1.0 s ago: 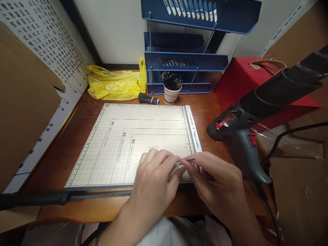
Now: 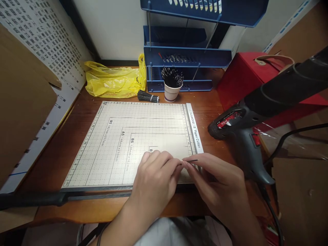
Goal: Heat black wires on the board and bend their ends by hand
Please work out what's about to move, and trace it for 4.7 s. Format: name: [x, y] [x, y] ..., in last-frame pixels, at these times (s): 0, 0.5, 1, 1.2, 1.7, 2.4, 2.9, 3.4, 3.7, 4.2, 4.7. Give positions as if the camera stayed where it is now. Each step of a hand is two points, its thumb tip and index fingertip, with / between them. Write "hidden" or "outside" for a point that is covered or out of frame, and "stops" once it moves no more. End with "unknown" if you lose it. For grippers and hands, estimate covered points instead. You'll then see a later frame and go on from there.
thin black wire: [190, 161] [200, 160] [184, 183] [169, 179] [175, 189] [176, 188] [171, 165] [188, 159] stops
left hand: [178, 162]/[178, 170] [182, 179]/[187, 183] [183, 188]/[182, 190] [168, 181]/[172, 186] [162, 187]/[175, 192] [161, 188]/[171, 194] [163, 170]/[169, 171] [183, 160]/[184, 162] [186, 160]/[187, 162] [186, 162]/[187, 161] [183, 160]/[184, 164]
right hand: [187, 163]/[183, 167] [211, 174]/[206, 173] [186, 197]/[178, 208] [200, 185]/[198, 180] [174, 191]/[181, 174] [178, 195]/[189, 179] [196, 173]/[197, 161] [216, 166]/[215, 160] [218, 166]/[215, 160] [200, 164]/[211, 143] [200, 160]/[204, 142]

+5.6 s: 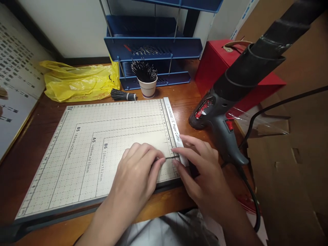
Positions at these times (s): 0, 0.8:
thin black wire: [170, 158] [167, 175]
left hand: [161, 158]/[163, 163] [156, 176]/[167, 180]
right hand: [179, 160]/[173, 151] [173, 171]/[172, 180]

